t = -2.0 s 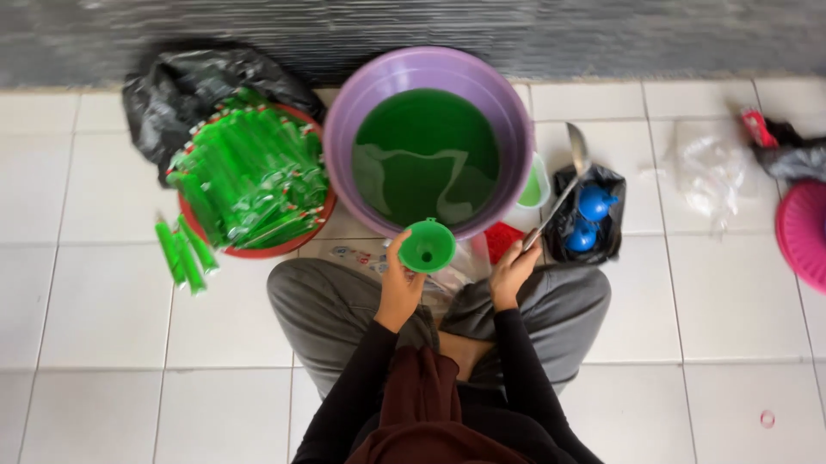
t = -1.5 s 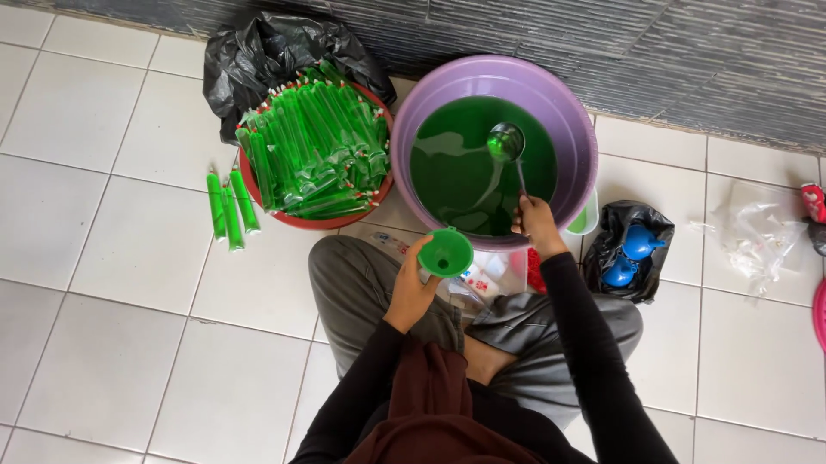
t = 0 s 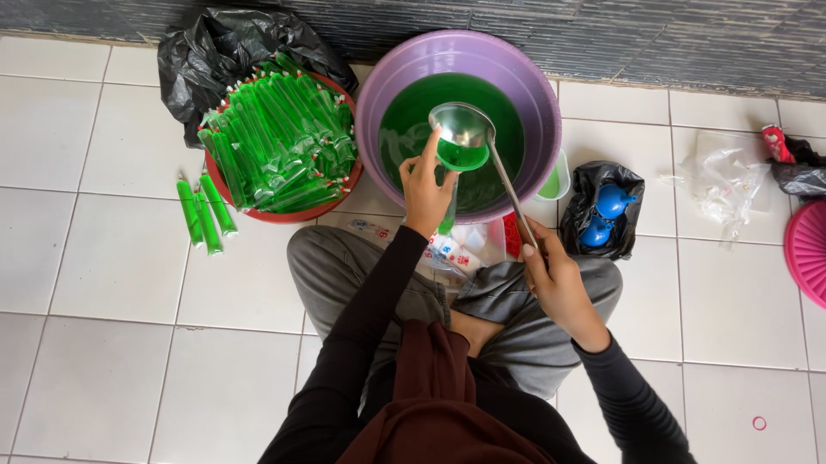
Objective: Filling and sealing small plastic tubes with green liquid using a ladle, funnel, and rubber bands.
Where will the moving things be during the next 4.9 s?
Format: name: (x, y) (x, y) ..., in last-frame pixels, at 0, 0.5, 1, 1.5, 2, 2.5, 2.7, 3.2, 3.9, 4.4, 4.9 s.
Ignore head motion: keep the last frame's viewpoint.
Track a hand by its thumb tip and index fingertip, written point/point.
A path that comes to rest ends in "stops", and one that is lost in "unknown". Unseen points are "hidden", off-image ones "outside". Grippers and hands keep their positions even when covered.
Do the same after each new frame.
green plastic funnel: (462, 151) (460, 147) (455, 145) (471, 149) (532, 195) (532, 216) (536, 216) (591, 176) (559, 189) stops
metal ladle: (497, 165) (550, 139) (506, 165) (502, 182) (570, 197) (523, 214) stops
plastic tube of green liquid: (448, 213) (444, 209) (443, 208) (455, 209) hidden hidden hidden hidden (499, 229) (478, 229) (508, 231)
left hand: (456, 167)/(436, 131) (454, 168)/(438, 125) (452, 168)/(430, 125) (482, 181)/(450, 121) (530, 211)/(521, 159) (518, 218)/(519, 180) (520, 220)/(525, 179) (523, 218)/(517, 172) (515, 210)/(521, 183) (497, 217)/(504, 202) (521, 223)/(509, 229)
right hand: (530, 248)/(527, 224) (560, 228)/(560, 206) (505, 221)/(516, 202) (504, 240)/(513, 218) (542, 239)/(552, 234) (535, 241)/(579, 207) (510, 241)/(561, 207) (570, 187)/(600, 184) (505, 215)/(507, 208) (490, 203)/(491, 197) (546, 209)/(544, 206)

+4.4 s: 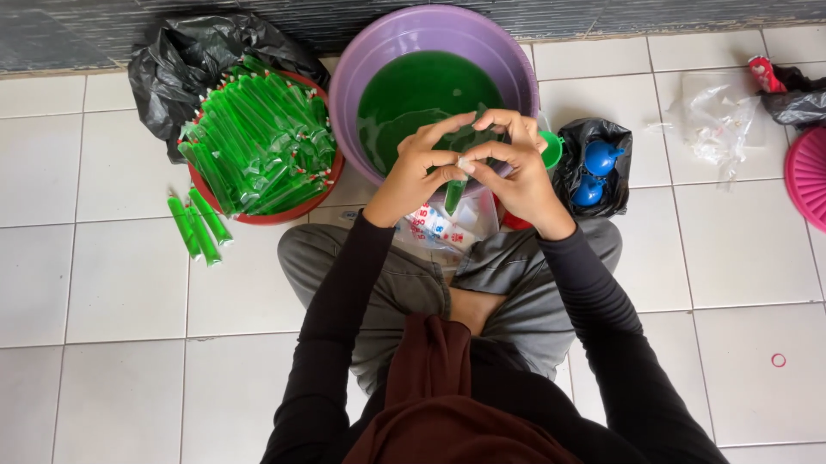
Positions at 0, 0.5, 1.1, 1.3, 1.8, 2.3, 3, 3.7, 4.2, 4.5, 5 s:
plastic tube of green liquid: (454, 192) (491, 195) (495, 203) (494, 204) (484, 212) (473, 228) (471, 228) (457, 196) (472, 127) (553, 191) (565, 123)
red rubber band: hidden hidden hidden hidden hidden hidden (524, 199) (481, 194) (544, 138) (542, 144) (538, 151)
left hand: (471, 177)/(477, 161) (503, 185)/(492, 192) (509, 196)/(495, 202) (505, 199)/(491, 204) (495, 208)/(480, 215) (488, 215)/(475, 222) (484, 217)/(473, 223) (471, 201)/(463, 204) (490, 132)/(475, 141) (588, 160)/(568, 179) (612, 92)/(588, 120)
right hand: (463, 164)/(462, 158) (530, 170)/(528, 168) (519, 200)/(519, 196) (517, 200)/(517, 197) (519, 199)/(523, 196) (524, 197)/(527, 195) (523, 198)/(527, 199) (489, 188)/(489, 196) (671, 152)/(647, 175) (559, 159)/(554, 175) (522, 233)/(521, 231)

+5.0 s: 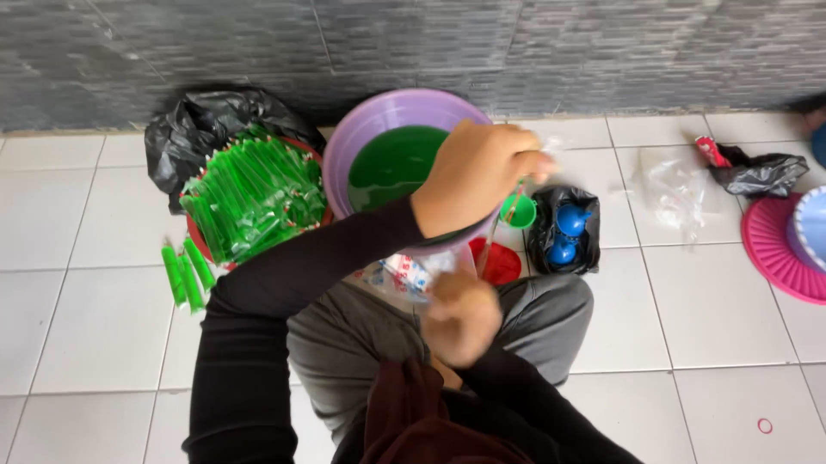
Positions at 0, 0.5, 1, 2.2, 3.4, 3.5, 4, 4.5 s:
plastic tube of green liquid: (521, 191) (522, 186) (490, 183) (416, 229) (440, 227) (435, 233) (429, 261) (424, 270)
red rubber band: (508, 214) (527, 227) (487, 202) (413, 215) (443, 228) (446, 230) (428, 241) (429, 254)
left hand: (557, 167)/(542, 189) (555, 168)/(545, 191) (503, 169)/(499, 183) (397, 195)/(404, 198) (434, 219)/(425, 221) (441, 222)/(428, 218) (434, 246)/(435, 241) (428, 241)/(431, 243)
right hand: (501, 289)/(500, 287) (518, 283)/(497, 295) (502, 225)/(484, 224) (454, 222)/(444, 237) (438, 233)/(440, 231) (439, 233)/(444, 226) (433, 233)/(439, 228) (428, 248)/(434, 257)

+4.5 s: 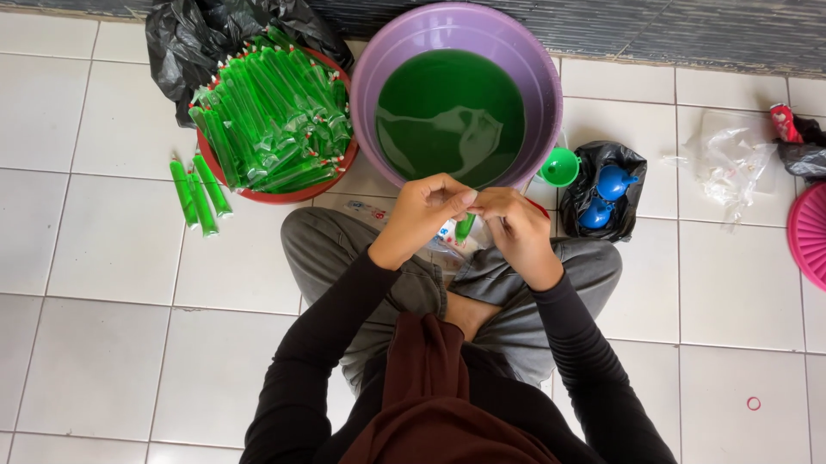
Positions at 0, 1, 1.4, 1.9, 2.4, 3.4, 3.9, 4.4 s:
plastic tube of green liquid: (465, 226) (465, 192) (438, 195) (474, 197) (423, 201) (224, 193) (229, 213) (220, 181)
red rubber band: (472, 209) (487, 214) (486, 204) (484, 191) (426, 189) (249, 195) (204, 196) (198, 156)
bunch of three filled green tubes: (199, 193) (199, 193) (199, 193) (199, 193) (199, 193) (206, 184) (227, 234) (203, 205)
left hand: (472, 194)/(473, 195) (479, 199)/(487, 206) (479, 193)/(489, 201) (464, 196)/(450, 174) (407, 192)/(391, 177) (240, 203)/(200, 199) (254, 241)/(233, 242) (246, 215)/(215, 207)
right hand: (473, 202)/(480, 213) (491, 195)/(505, 157) (487, 180)/(487, 155) (471, 194)/(487, 168) (419, 225)/(419, 195) (231, 201)/(234, 188) (241, 229)/(242, 217) (230, 205)/(228, 185)

